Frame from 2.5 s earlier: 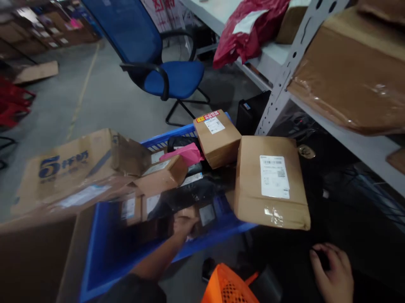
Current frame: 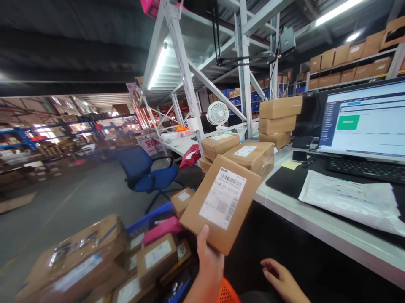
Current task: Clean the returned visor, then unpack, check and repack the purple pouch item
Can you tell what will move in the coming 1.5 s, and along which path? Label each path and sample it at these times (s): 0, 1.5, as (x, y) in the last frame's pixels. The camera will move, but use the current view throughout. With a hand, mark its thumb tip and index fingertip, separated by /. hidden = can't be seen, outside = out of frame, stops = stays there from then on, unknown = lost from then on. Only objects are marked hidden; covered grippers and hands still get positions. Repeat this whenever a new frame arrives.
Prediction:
left hand: (204, 223)/(198, 214) (201, 234)/(199, 223)

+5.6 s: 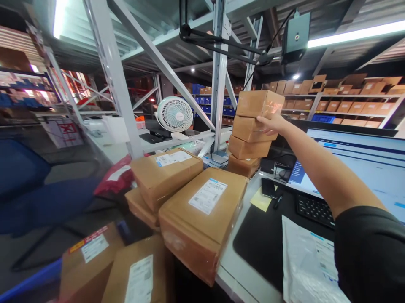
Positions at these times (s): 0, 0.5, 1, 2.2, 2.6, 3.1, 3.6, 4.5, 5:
white padded mailer: (310, 269) (310, 269) (310, 269) (303, 252) (316, 262) (314, 254) (318, 255) (320, 267) (334, 267)

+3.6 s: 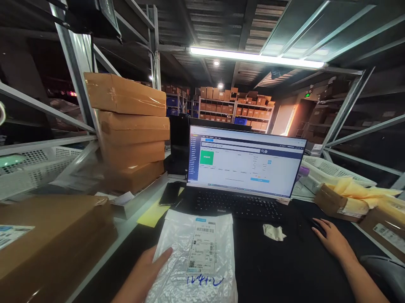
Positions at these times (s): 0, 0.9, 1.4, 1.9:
white padded mailer: (195, 263) (197, 275) (200, 273) (199, 270)
gray barcode scanner: (386, 274) (386, 274) (386, 274) (327, 243)
black computer mouse: (320, 228) (330, 231) (317, 240) hidden
left hand: (177, 248)/(175, 251) (178, 259)/(179, 250) (172, 253)/(176, 248) (165, 260)/(169, 257)
right hand: (315, 228)/(314, 220) (324, 226)/(327, 217) unknown

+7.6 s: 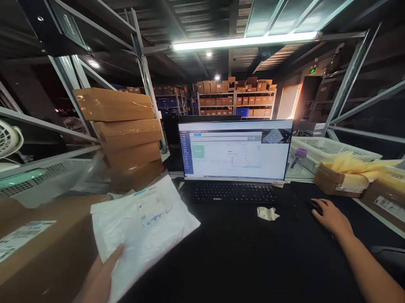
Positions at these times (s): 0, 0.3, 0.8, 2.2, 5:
white padded mailer: (142, 231) (150, 235) (152, 237) hidden (170, 283)

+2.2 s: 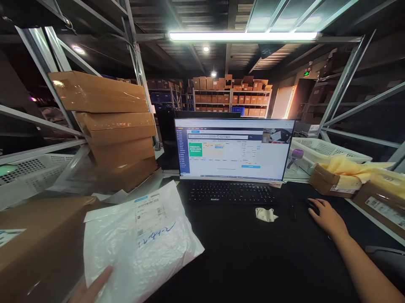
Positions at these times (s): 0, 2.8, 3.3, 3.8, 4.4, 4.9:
white padded mailer: hidden outside (177, 268) (199, 261) (164, 276) (164, 274)
black computer mouse: (313, 207) hidden hidden (320, 214) stops
black utility knife: (293, 210) hidden (282, 202) (215, 256) (280, 192) (294, 205)

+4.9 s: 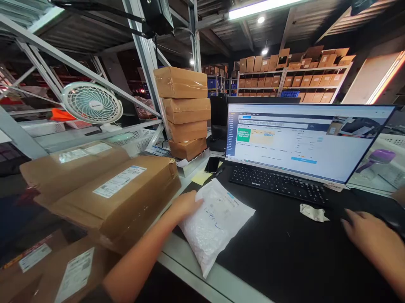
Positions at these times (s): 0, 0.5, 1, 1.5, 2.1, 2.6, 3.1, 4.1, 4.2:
white padded mailer: (215, 221) (232, 249) (235, 249) (237, 240) (256, 236) (234, 237) stops
purple retail pouch: hidden hidden hidden hidden (255, 194) (290, 179) (258, 202) (276, 179) (280, 180)
black utility knife: (359, 210) (387, 236) (387, 236) (387, 236) (387, 236) (387, 236) (387, 236) hidden hidden
left hand: (202, 199)/(197, 200) (221, 203)/(215, 213) (208, 209)/(207, 218) (216, 206)/(215, 214) (235, 229)/(228, 213) (218, 211)/(208, 191) (236, 195)/(226, 180) (217, 180)/(223, 181) (219, 180)/(227, 184)

